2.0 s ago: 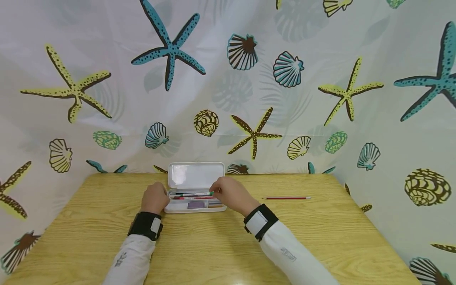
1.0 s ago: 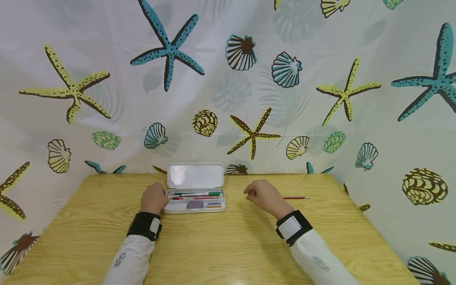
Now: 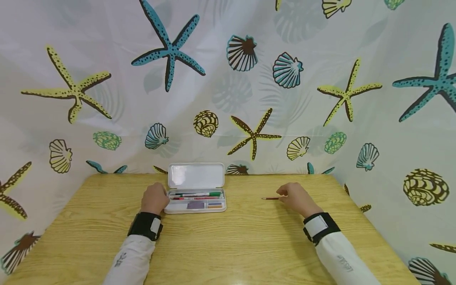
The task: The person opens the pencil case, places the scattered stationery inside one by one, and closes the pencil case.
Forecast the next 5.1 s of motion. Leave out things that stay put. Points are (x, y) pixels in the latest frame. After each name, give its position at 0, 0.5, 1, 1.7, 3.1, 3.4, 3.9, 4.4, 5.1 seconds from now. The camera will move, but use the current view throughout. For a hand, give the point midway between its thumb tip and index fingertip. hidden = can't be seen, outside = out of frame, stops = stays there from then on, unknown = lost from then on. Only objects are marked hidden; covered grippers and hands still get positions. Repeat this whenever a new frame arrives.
red pencil: (278, 199) (284, 198) (281, 199) (279, 201) (274, 194) (269, 192) (251, 189) (224, 187) (197, 187)
right hand: (277, 193) (283, 196) (280, 195) (279, 197) (273, 192) (268, 189) (251, 187) (227, 184) (201, 185)

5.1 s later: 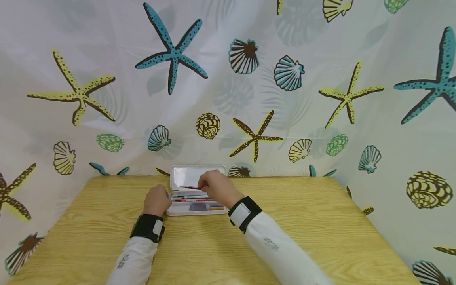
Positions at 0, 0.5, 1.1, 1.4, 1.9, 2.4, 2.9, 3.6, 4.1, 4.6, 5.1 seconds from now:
red pencil: (199, 188) (191, 193) (189, 196) (191, 196) (194, 196) (198, 197) (198, 197) (198, 197) (198, 197) (198, 197) hidden
right hand: (203, 187) (196, 191) (195, 192) (196, 192) (198, 191) (211, 176) (229, 169) (227, 171) (226, 172) (224, 179) (221, 186)

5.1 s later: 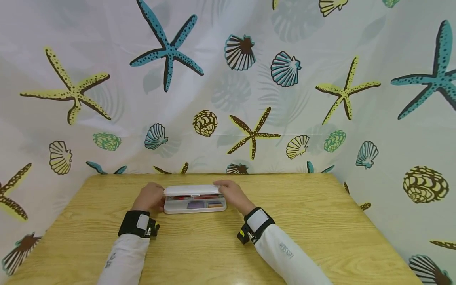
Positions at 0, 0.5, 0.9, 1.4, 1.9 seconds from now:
right hand: (219, 183) (217, 187) (215, 191) stops

